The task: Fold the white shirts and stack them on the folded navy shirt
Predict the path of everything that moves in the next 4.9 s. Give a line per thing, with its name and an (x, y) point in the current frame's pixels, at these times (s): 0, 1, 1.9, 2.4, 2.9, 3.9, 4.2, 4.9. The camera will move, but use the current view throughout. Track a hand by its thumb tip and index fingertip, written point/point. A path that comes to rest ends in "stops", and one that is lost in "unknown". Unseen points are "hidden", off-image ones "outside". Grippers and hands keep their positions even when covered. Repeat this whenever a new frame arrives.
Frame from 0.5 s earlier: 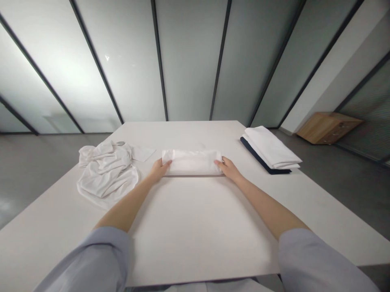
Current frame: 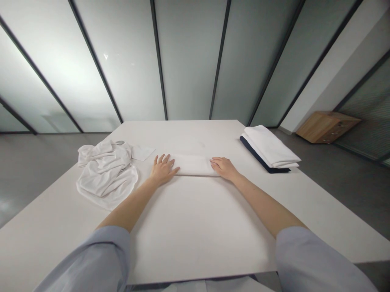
white shirt: (193, 165) (193, 167) (274, 129) (269, 140) (275, 140) stops
white shirt: (107, 170) (107, 170) (107, 170) (107, 170) (107, 170) (191, 167) (184, 164) (190, 175)
left hand: (177, 168)/(176, 162) (163, 159)/(161, 153) (164, 160)/(162, 155) (165, 162)/(163, 155) (153, 162)/(147, 153) (178, 153)/(181, 153) (160, 148)/(164, 149) (175, 165)/(177, 160)
right hand: (213, 164)/(209, 163) (201, 168)/(200, 164) (281, 126)/(287, 129) (273, 143)/(283, 140) (234, 152)/(233, 148) (206, 159)/(209, 153) (211, 161)/(209, 158) (216, 163)/(215, 162)

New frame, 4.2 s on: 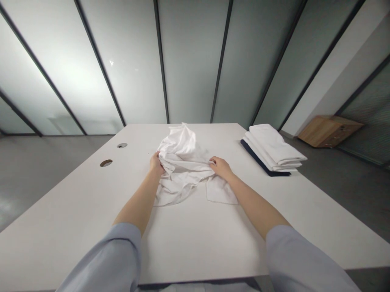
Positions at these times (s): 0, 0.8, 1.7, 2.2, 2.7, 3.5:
white shirt: (186, 166) (192, 177) (179, 177) (184, 178) (193, 178) (188, 178)
left hand: (162, 151)/(165, 151) (177, 168)/(179, 162) unknown
right hand: (212, 164)/(210, 160) (217, 166)/(216, 165) (200, 155)/(198, 153) (233, 159)/(234, 159) (207, 166)/(207, 158) unknown

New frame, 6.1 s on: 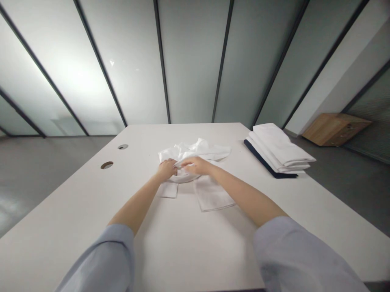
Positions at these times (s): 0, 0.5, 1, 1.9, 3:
white shirt: (195, 169) (197, 172) (187, 171) (191, 197) (197, 191)
left hand: (177, 168)/(178, 164) (168, 156)/(165, 153) unknown
right hand: (186, 168)/(183, 165) (209, 154)/(212, 154) (194, 148)/(191, 148) (203, 163)/(204, 164) (232, 132)/(235, 126)

